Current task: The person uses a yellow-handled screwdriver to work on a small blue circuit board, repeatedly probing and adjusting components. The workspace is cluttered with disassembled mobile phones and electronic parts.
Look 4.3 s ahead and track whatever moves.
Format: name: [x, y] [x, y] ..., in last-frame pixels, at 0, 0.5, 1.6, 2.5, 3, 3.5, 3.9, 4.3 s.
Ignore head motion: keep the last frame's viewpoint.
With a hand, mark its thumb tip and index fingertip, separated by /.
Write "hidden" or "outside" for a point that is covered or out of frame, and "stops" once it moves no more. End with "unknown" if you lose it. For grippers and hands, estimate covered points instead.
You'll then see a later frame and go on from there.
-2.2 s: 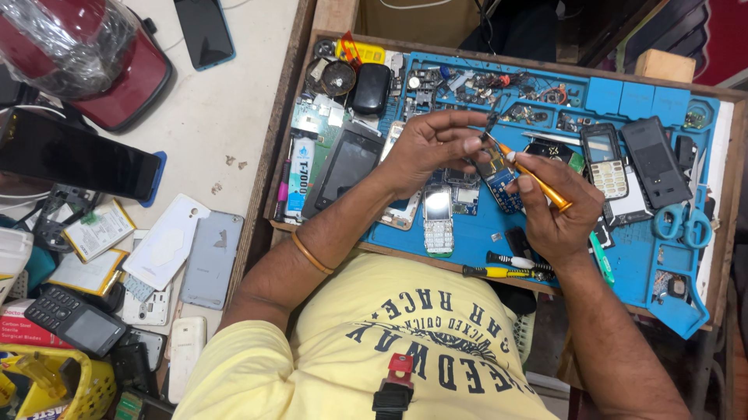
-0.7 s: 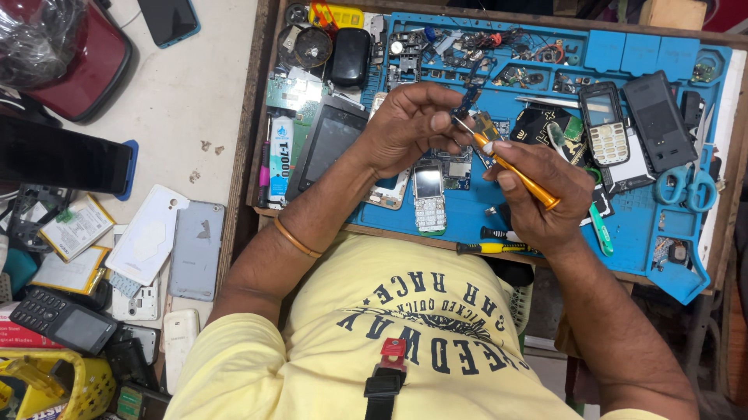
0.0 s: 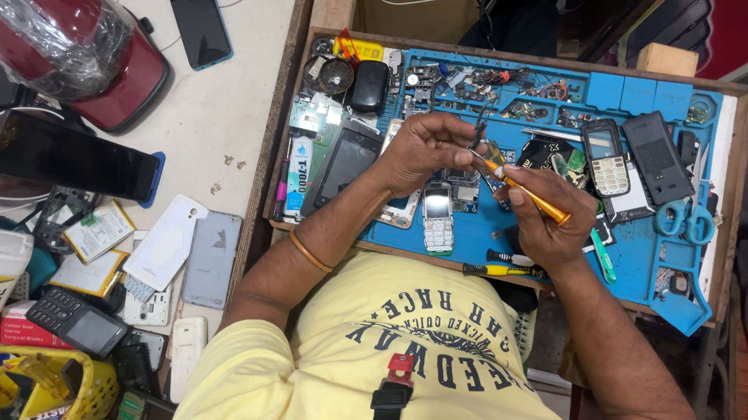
yellow-handled screwdriver: [524, 192] [533, 182] [532, 182] [535, 176] [535, 178] [541, 179] [551, 170] [541, 170]
small dark blue circuit board: [477, 136] [479, 128] [478, 130] [477, 145] [481, 142] [485, 143] [484, 150] [479, 156]
left hand: [464, 156]/[472, 136] [452, 115]/[471, 102] [466, 134]/[486, 134] [467, 141]/[489, 144] [472, 142]/[491, 144] [472, 152]/[490, 147] [475, 156]/[491, 132] [478, 157]/[491, 138]
right hand: [511, 188]/[510, 169] [530, 180]/[516, 161] [519, 181]/[524, 159] [526, 180]/[526, 156] [526, 179]/[527, 155] [532, 178]/[531, 155] [553, 172]/[538, 151] [541, 174]/[529, 153]

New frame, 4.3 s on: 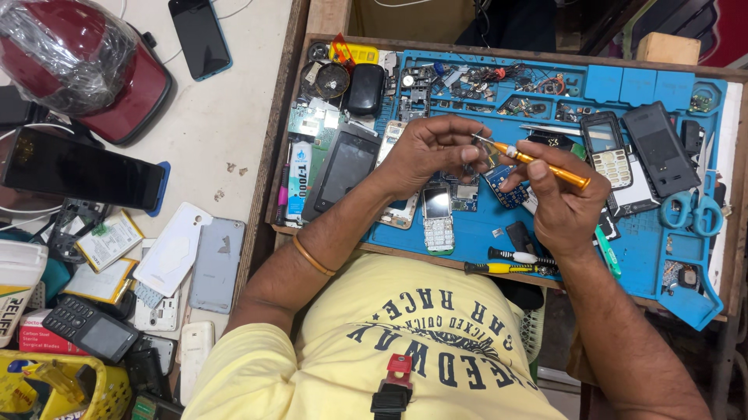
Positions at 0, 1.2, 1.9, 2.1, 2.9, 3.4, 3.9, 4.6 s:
yellow-handled screwdriver: [534, 162] [541, 162] [529, 161] [513, 166] stops
small dark blue circuit board: [473, 152] [459, 128] [468, 128] [466, 128] [463, 125] [468, 136] stops
left hand: [472, 153]/[485, 133] [453, 120]/[471, 108] [461, 131]/[476, 114] [460, 129]/[474, 112] [460, 123]/[474, 108] [460, 122]/[466, 122] [461, 123]/[473, 120] [463, 124]/[473, 118]
right hand: [534, 166]/[522, 146] [532, 167]/[532, 141] [516, 164]/[519, 141] [501, 168]/[505, 146] stops

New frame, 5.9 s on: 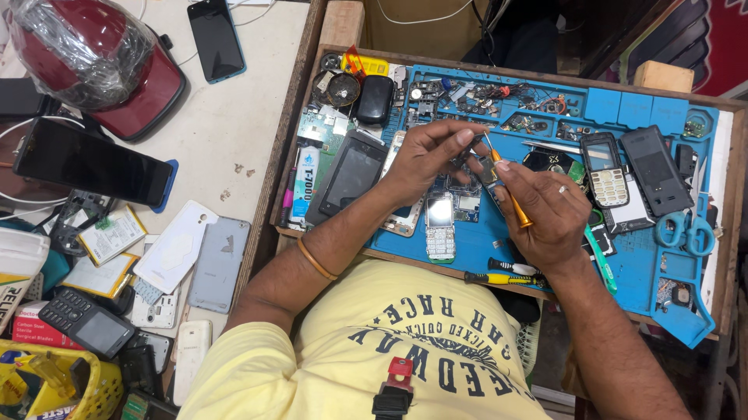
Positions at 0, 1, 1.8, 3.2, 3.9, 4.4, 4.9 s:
yellow-handled screwdriver: [507, 184] [527, 178] [530, 181] [540, 179] [535, 172] [557, 165] [556, 168]
small dark blue circuit board: [476, 145] [479, 147] [480, 150] [481, 151] [481, 150] [461, 142] [460, 143]
left hand: [465, 136]/[485, 130] [471, 143]/[484, 139] [472, 149]/[482, 143] [473, 152]/[487, 144] [471, 152]/[487, 143] [460, 128]/[471, 123] [459, 128]/[474, 119]
right hand: [496, 188]/[500, 168] [516, 180]/[516, 158] [518, 182]/[517, 160] [528, 179]/[524, 160] [536, 175]/[523, 157] [565, 163]/[544, 156] [561, 166]/[542, 157]

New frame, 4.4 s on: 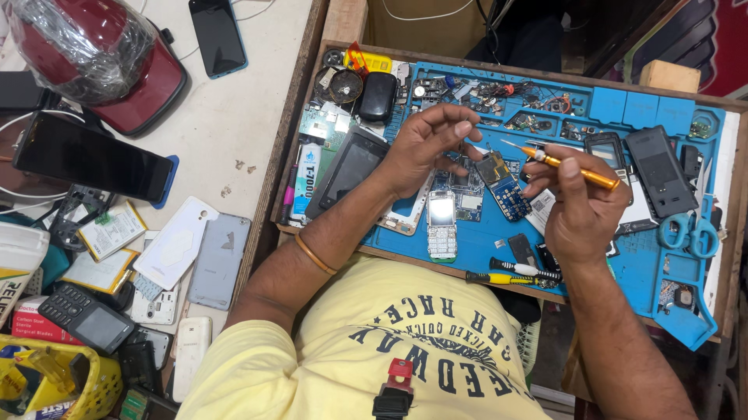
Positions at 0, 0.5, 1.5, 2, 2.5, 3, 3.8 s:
yellow-handled screwdriver: [562, 165] [561, 167] [530, 182] [528, 182] [532, 182] [520, 183] [520, 182]
small dark blue circuit board: [465, 140] [465, 140] [465, 133] [469, 140] [477, 146] [483, 138] [475, 127]
left hand: [464, 126]/[475, 121] [463, 125]/[478, 117] [452, 127]/[472, 111] [459, 132]/[477, 116] [464, 144]/[484, 121] [474, 142]/[483, 135] [467, 133]/[475, 114]
right hand: [571, 163]/[549, 155] [566, 165]/[547, 156] [521, 184]/[517, 162] [517, 183]/[517, 162] [519, 179]/[518, 160] [510, 183]/[509, 164] [510, 184]/[511, 163]

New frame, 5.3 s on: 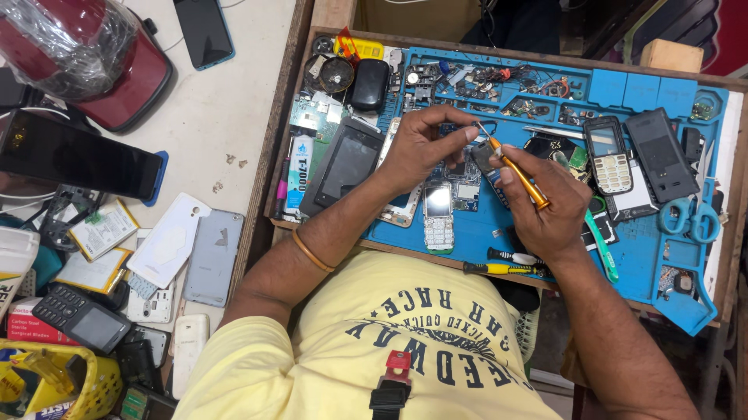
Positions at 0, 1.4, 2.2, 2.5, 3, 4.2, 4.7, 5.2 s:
yellow-handled screwdriver: [515, 170] [518, 166] [516, 173] [515, 168] [522, 168] [539, 158] [549, 154] [537, 156]
small dark blue circuit board: [480, 132] [477, 120] [475, 133] [472, 133] [473, 143] [470, 150] [469, 149] [459, 136]
left hand: [471, 135]/[476, 129] [460, 114]/[481, 115] [471, 125]/[478, 130] [466, 121]/[473, 124] [469, 126]/[481, 130] [471, 137]/[485, 110] [470, 131]/[484, 108] [458, 114]/[485, 107]
right hand: [504, 170]/[506, 147] [507, 168]/[508, 144] [503, 170]/[503, 147] [502, 168]/[507, 146] [512, 165]/[514, 149] [536, 162]/[527, 147] [559, 154]/[542, 143] [540, 164]/[532, 140]

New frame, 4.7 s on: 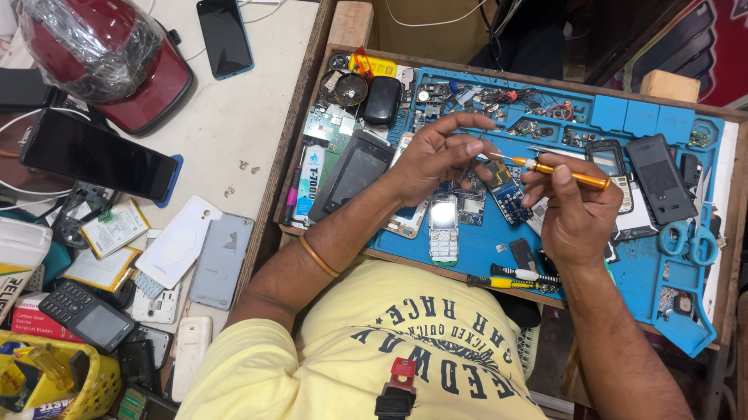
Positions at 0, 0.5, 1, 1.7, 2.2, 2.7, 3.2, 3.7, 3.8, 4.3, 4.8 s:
yellow-handled screwdriver: [553, 171] [541, 173] [536, 180] [536, 186] [537, 185] [542, 180] [560, 180] [546, 180] [548, 178] [494, 179] [456, 213]
small dark blue circuit board: [477, 163] [467, 151] [467, 159] [474, 172] [480, 167] [476, 170] [486, 174] [435, 235] [435, 235] hidden hidden
left hand: [477, 146]/[491, 126] [466, 130]/[492, 125] [471, 139]/[497, 132] [476, 158]/[494, 144] [479, 156]/[496, 143] [484, 170]/[495, 148] [486, 189]/[502, 142] [493, 195]/[508, 140] [492, 186]/[507, 139] [435, 76]/[442, 69] [447, 118]/[452, 115]
right hand: [563, 172]/[546, 161] [544, 181]/[536, 157] [529, 187]/[528, 163] [527, 186]/[526, 164] [530, 188]/[528, 168] [549, 185]/[534, 170] [569, 173]/[545, 179] [555, 177]/[537, 170] [556, 176]/[539, 167] [463, 197]/[466, 178] [443, 238]/[439, 224]

